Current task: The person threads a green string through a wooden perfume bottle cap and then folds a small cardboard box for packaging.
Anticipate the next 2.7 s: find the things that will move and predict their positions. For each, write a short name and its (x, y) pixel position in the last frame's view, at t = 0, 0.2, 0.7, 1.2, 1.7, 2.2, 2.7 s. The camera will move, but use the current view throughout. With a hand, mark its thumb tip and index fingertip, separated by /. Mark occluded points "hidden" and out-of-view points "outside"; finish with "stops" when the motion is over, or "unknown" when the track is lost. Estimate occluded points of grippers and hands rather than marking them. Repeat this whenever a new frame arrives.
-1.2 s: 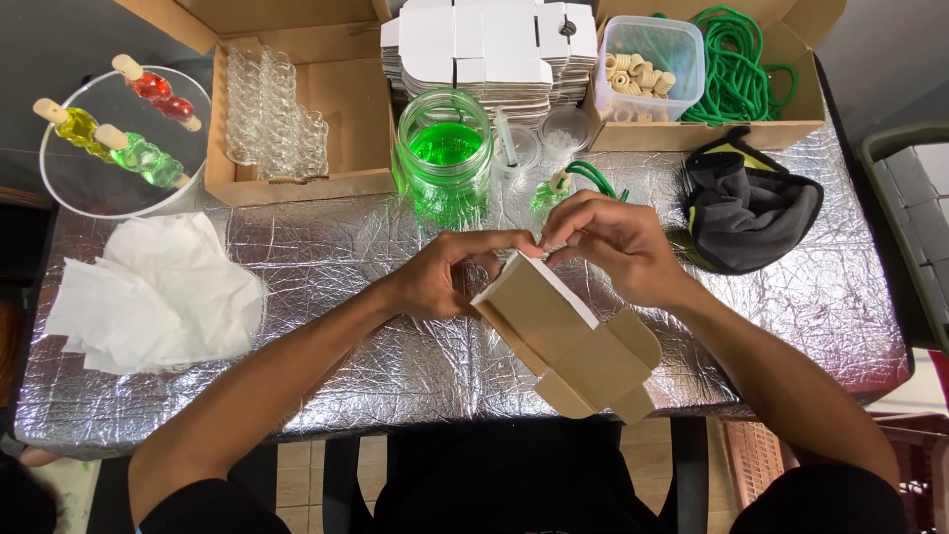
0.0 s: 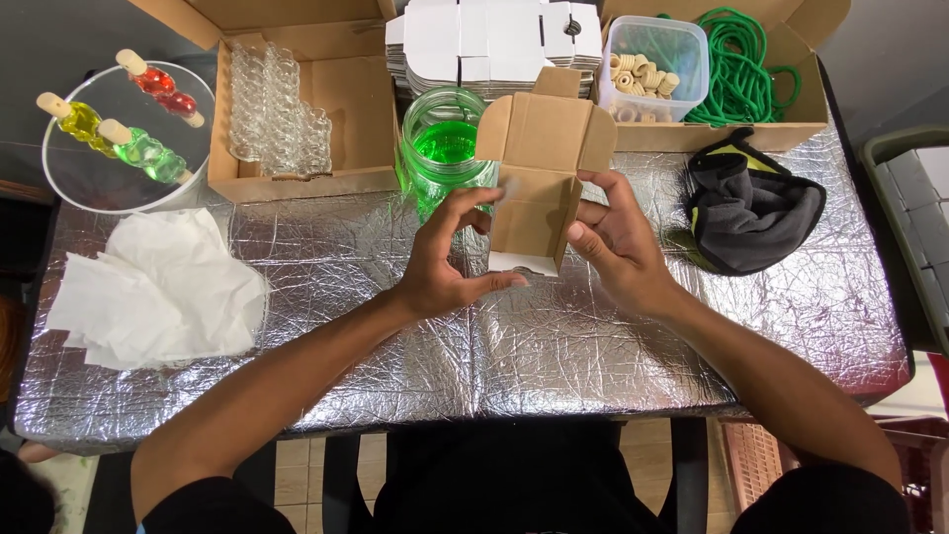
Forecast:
small cardboard box: (537, 193) (535, 193) (534, 191) (532, 230) (542, 249) (544, 243) (506, 224)
left hand: (519, 279)/(489, 192) (521, 281)/(502, 200) (521, 281)/(503, 196) (521, 275)/(456, 215) (522, 293)/(479, 231) (528, 307)/(522, 241) (495, 285)/(451, 183)
right hand: (572, 227)/(571, 171) (571, 222)/(570, 194) (569, 202)/(554, 189) (574, 213)/(593, 212) (592, 215)/(579, 236) (569, 224)/(561, 240) (529, 289)/(519, 211)

